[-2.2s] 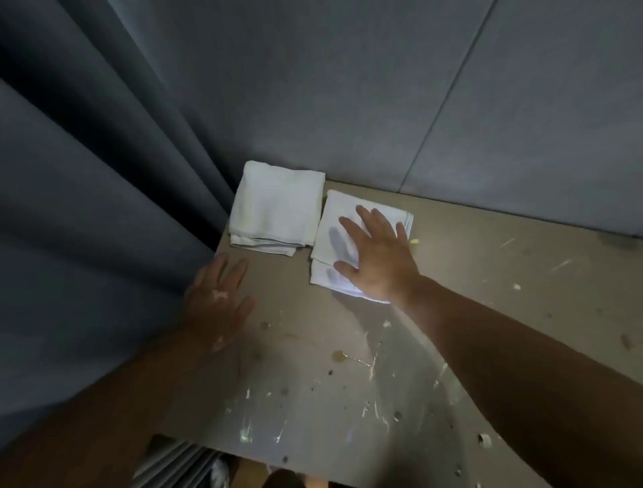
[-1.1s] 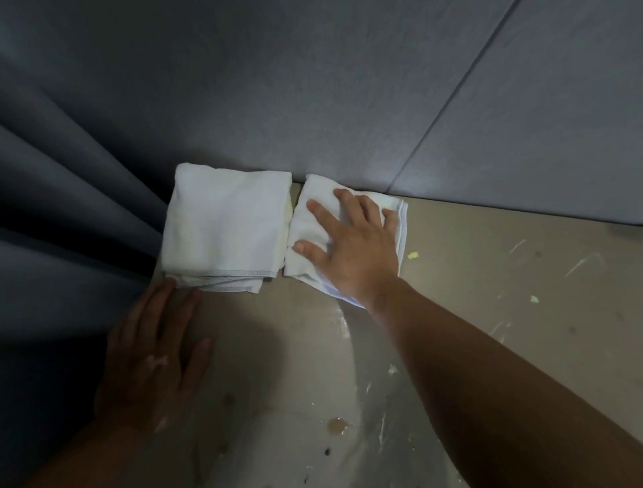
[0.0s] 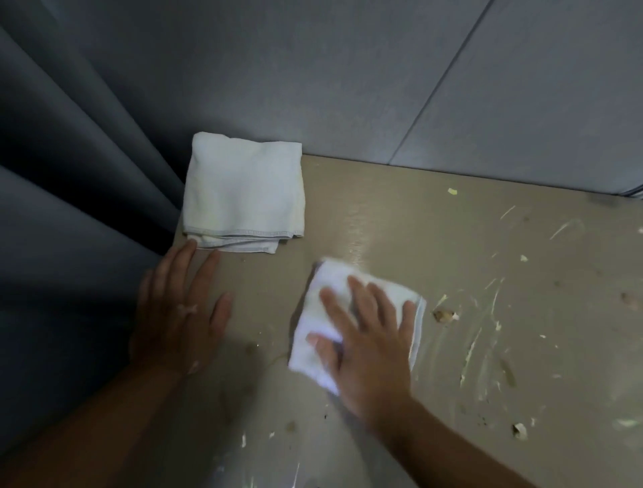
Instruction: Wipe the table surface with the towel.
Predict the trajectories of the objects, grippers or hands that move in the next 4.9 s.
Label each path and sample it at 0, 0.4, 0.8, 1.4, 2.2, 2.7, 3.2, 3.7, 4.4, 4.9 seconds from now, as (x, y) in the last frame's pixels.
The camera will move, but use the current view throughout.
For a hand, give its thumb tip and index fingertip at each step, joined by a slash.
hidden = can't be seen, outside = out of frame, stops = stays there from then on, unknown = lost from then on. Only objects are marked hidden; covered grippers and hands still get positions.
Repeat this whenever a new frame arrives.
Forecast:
white folded towel: (357, 330) (363, 272) (297, 403) (258, 316) (284, 453) (414, 457) (269, 484) (379, 463) (384, 255) (419, 220)
left hand: (222, 291)/(209, 251) (221, 290)/(210, 252) (197, 300)/(191, 260) (144, 371)/(156, 331) (191, 361)/(179, 317) (227, 355)/(232, 320) (227, 337)/(231, 311) (260, 328)/(254, 289) (315, 289)/(314, 260) (354, 260)/(353, 238)
right hand: (317, 338)/(327, 298) (329, 267)/(336, 237) (255, 427)/(256, 381) (211, 313)/(224, 273) (244, 484)/(243, 428) (364, 464)/(381, 416) outside/(228, 468) (335, 482)/(338, 426) (348, 246)/(355, 217) (397, 199)/(408, 180)

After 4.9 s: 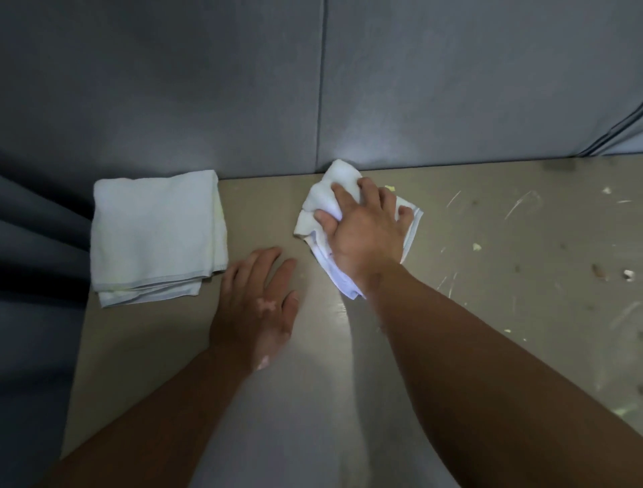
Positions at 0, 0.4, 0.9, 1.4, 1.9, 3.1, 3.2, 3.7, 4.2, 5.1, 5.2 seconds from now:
white folded towel: (356, 226) (433, 238) (432, 222) (432, 217) (377, 342) (433, 418) (476, 390) outside outside (413, 482) (439, 453)
left hand: (286, 286)/(284, 261) (289, 287)/(288, 257) (291, 285)/(288, 256) (289, 286)/(287, 257) (289, 287)/(287, 258) (299, 349)/(292, 302) (300, 351)/(292, 301) (301, 349)/(292, 298) (303, 345)/(292, 301) (352, 313)/(344, 276) (358, 304)/(350, 268)
right hand: (324, 210)/(337, 186) (408, 214)/(446, 199) (403, 210)/(427, 176) (409, 201)/(438, 182) (353, 346)/(368, 303) (407, 421)/(417, 374) (444, 385)/(459, 348) outside/(307, 449) outside/(449, 449) (367, 476)/(390, 422) (396, 445)/(417, 395)

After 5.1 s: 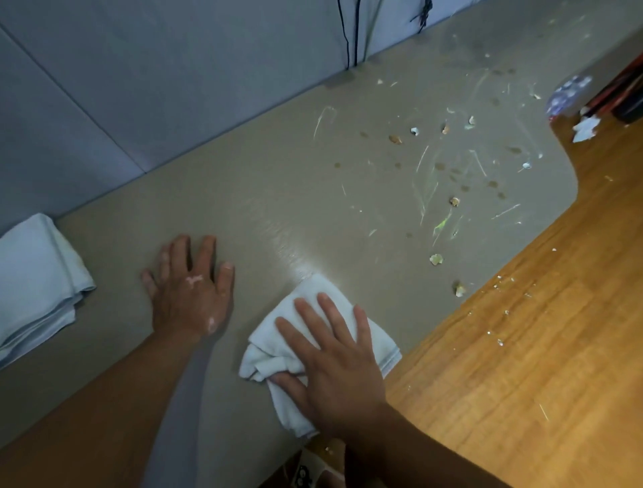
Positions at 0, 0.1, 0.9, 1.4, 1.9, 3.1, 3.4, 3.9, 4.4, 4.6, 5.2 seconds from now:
white folded towel: (318, 353) (330, 322) (377, 233) (408, 280) (472, 213) (502, 224) (382, 288) (439, 187) (464, 205) (398, 245) (373, 163)
left hand: (222, 263)/(206, 240) (226, 254)/(210, 232) (242, 229)/(219, 209) (302, 221)/(286, 195) (305, 217)/(286, 194) (303, 217)/(286, 193) (296, 216)/(284, 197) (287, 184)/(267, 166) (286, 183)/(267, 166) (283, 184)/(266, 165) (279, 179)/(265, 163)
right hand: (277, 368)/(286, 324) (291, 334)/(299, 293) (335, 234)/(350, 207) (375, 287)/(378, 256) (439, 204)/(454, 189) (478, 211)/(497, 201) (341, 295)/(353, 264) (403, 185)/(414, 166) (428, 193)/(448, 182) (358, 248)/(371, 223) (341, 162)/(346, 140)

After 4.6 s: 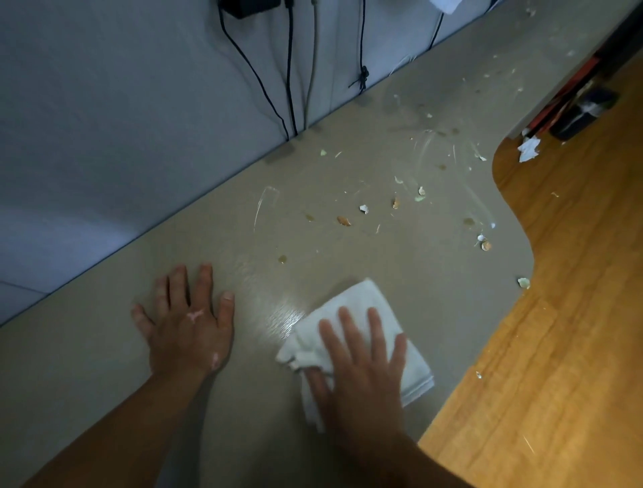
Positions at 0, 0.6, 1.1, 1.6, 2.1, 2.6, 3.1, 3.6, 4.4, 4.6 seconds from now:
white folded towel: (357, 354) (322, 253) (378, 258) (272, 262) (306, 179) (327, 204) (337, 165) (341, 171) (396, 166) (399, 160)
left hand: (220, 292)/(201, 265) (214, 287)/(199, 263) (213, 270)/(192, 242) (195, 262)/(188, 243) (198, 254)/(186, 237) (237, 219)/(227, 203) (267, 196)/(256, 180) (271, 197)/(258, 179) (315, 185)/(302, 161) (318, 184)/(303, 157)
right hand: (311, 365)/(325, 327) (285, 258)/(291, 227) (339, 262)/(355, 237) (236, 289)/(231, 248) (271, 183)/(278, 153) (291, 210)/(300, 187) (303, 159)/(312, 138) (306, 170)/(315, 151) (368, 156)/(377, 145) (368, 147)/(382, 135)

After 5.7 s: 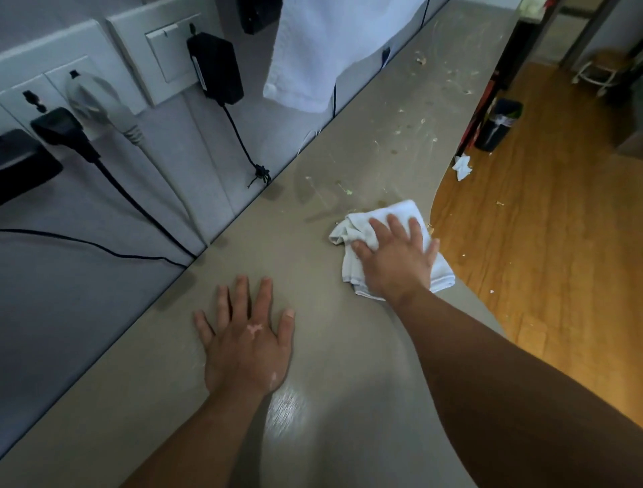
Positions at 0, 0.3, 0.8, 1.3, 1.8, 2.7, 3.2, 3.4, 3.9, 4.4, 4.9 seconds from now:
white folded towel: (392, 251) (381, 308) (417, 381) (445, 337) (467, 402) (428, 346) (407, 222) (407, 215) (377, 322) (353, 201) (348, 212)
left hand: (284, 306)/(261, 273) (283, 304)/(267, 273) (303, 310)/(282, 281) (308, 307)/(284, 277) (310, 308)/(286, 278) (313, 266)/(283, 242) (313, 261)/(281, 239) (312, 261)/(281, 238) (290, 261)/(279, 236) (283, 263)/(257, 240) (274, 257)/(253, 239)
right hand: (360, 239)/(373, 217) (338, 307)/(351, 282) (378, 389)/(381, 350) (397, 330)/(412, 300) (429, 404)/(431, 366) (391, 370)/(386, 338) (384, 223)/(381, 207) (382, 209)/(388, 194) (343, 358)/(334, 321) (322, 209)/(321, 188) (316, 225)/(320, 210)

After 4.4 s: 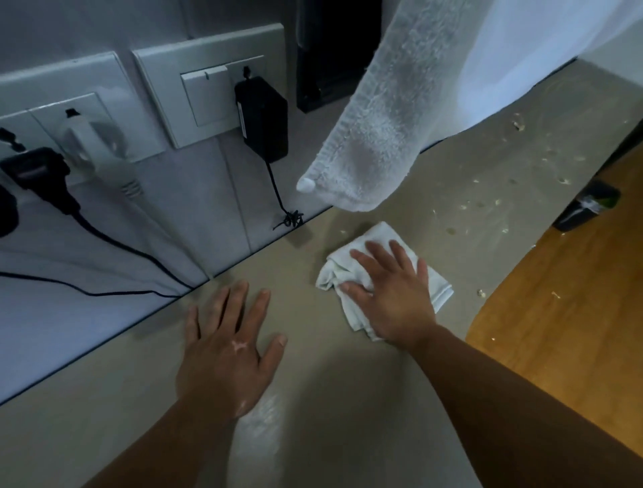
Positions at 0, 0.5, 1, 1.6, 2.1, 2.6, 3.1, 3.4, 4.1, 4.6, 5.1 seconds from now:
white folded towel: (384, 282) (373, 293) (345, 269) (375, 247) (377, 245) (426, 199) (431, 281) (469, 259) (457, 284) (521, 218) (458, 264)
left hand: (279, 333)/(263, 291) (273, 318)/(261, 285) (270, 303)/(262, 276) (285, 294)/(266, 264) (317, 272)/(294, 244) (363, 255)/(344, 226) (356, 250)/(345, 222) (359, 251)/(343, 223) (379, 240)/(365, 216) (397, 228)/(377, 201) (399, 221)/(377, 198)
right hand: (346, 280)/(353, 251) (332, 298)/(344, 276) (305, 270)/(307, 236) (338, 244)/(345, 220) (344, 244)/(343, 218) (398, 190)/(401, 179) (400, 292)/(398, 269) (444, 256)/(438, 239) (431, 287)/(426, 267) (498, 204)/(504, 194) (425, 265)/(425, 248)

